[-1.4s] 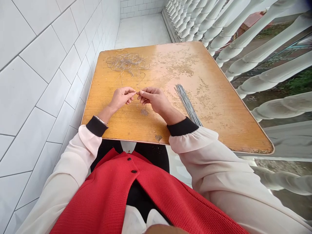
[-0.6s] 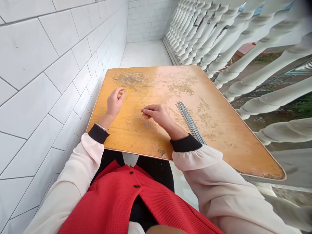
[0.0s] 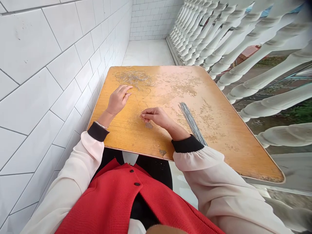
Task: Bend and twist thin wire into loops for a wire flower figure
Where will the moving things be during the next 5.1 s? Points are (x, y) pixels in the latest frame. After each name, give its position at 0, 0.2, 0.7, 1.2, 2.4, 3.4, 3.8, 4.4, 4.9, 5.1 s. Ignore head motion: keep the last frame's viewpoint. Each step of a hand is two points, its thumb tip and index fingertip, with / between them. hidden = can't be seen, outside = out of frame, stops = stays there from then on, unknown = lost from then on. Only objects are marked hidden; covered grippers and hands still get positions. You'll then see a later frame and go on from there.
left hand: (130, 93)/(133, 89) (132, 93)/(134, 94) (134, 91)/(134, 95) (135, 89)/(135, 95) (132, 89)/(135, 92) (132, 91)/(132, 96) (132, 91)/(131, 96) (131, 95)/(132, 95) (127, 95)/(129, 97) (128, 96)/(128, 99)

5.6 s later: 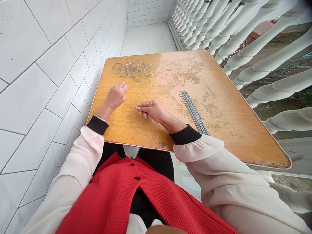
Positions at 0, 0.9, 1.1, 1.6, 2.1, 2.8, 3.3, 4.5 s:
thin wire bent into loops: (137, 110) (139, 108) (141, 105) (146, 103) stops
left hand: (127, 89)/(128, 92) (131, 85)/(131, 88) (137, 92)/(136, 96) (141, 101)/(142, 103) (148, 112)/(148, 101) (150, 110)/(148, 96) (143, 100)/(142, 101) (141, 98)/(142, 99)
right hand: (133, 109)/(135, 110) (137, 106)/(138, 107) (138, 101)/(141, 104) (142, 98)/(146, 100) (145, 98)/(149, 98) (146, 95)/(149, 96) (144, 96)/(148, 97) (144, 93)/(146, 98)

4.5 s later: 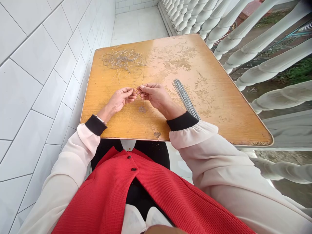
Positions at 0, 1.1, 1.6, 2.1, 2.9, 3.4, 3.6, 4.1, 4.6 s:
thin wire bent into loops: (139, 94) (141, 95) (138, 101) (133, 102) (133, 103) stops
short thin wire piece: (141, 72) (141, 72) (141, 72) (141, 72) (141, 72) (140, 73) (139, 73) (139, 77) (132, 95)
left hand: (133, 90)/(134, 92) (133, 92)/(134, 94) (133, 95)/(134, 96) (128, 92)/(129, 94) (130, 98)/(129, 99) (123, 87)/(123, 87) (122, 86)/(123, 87) (129, 77)/(128, 74) (128, 89)/(127, 91)
right hand: (135, 85)/(139, 90) (137, 88)/(139, 91) (137, 102)/(140, 99) (134, 103)/(134, 98) (137, 101)/(135, 99) unknown

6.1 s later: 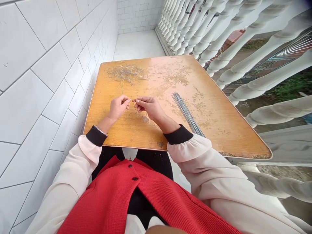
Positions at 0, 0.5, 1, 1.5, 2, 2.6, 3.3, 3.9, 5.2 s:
left hand: (130, 100)/(129, 103) (127, 98)/(127, 100) (121, 90)/(121, 93) (122, 87)/(121, 90) (130, 103)/(130, 107) (128, 101)/(130, 102) (129, 102)/(131, 105) (132, 97)/(131, 102) (128, 110)/(126, 114)
right hand: (131, 101)/(134, 104) (130, 103)/(133, 106) (130, 106)/(132, 108) (129, 105)/(132, 107) (130, 103)/(134, 106) (135, 100)/(135, 103) (130, 104)/(134, 105) (133, 100)/(137, 103) (135, 107)/(138, 107)

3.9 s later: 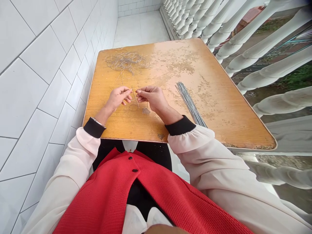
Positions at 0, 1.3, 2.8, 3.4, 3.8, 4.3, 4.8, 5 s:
left hand: (132, 87)/(131, 93) (128, 102)/(126, 106) (130, 93)/(132, 95) (134, 87)/(133, 91) (134, 89)/(131, 93) (134, 95)/(133, 97) (132, 95)/(130, 93) (132, 90)/(130, 91)
right hand: (133, 90)/(138, 94) (136, 98)/(138, 98) (133, 92)/(137, 94) (139, 82)/(142, 88) (137, 85)/(136, 90) (130, 92)/(133, 96) (128, 95)/(132, 99) (130, 92)/(134, 96)

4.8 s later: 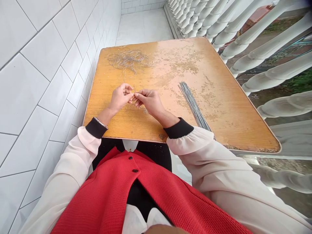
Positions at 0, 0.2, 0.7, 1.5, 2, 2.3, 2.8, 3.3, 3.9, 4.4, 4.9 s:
left hand: (134, 94)/(132, 91) (134, 89)/(131, 89) (131, 70)/(132, 80) (128, 70)/(128, 78) (135, 90)/(133, 94) (135, 94)/(133, 96) (134, 90)/(131, 95) (131, 95)/(132, 95) (128, 97)/(130, 97) (128, 95)/(130, 98) (129, 96)/(133, 98)
right hand: (130, 93)/(134, 98) (132, 91)/(136, 95) (127, 99)/(133, 103) (129, 99)/(130, 98) (133, 93)/(137, 96) (132, 93)/(136, 95) (133, 93)/(137, 95) (136, 91)/(139, 92) (132, 93)/(138, 95) (135, 98)/(138, 96) (134, 98)/(136, 96)

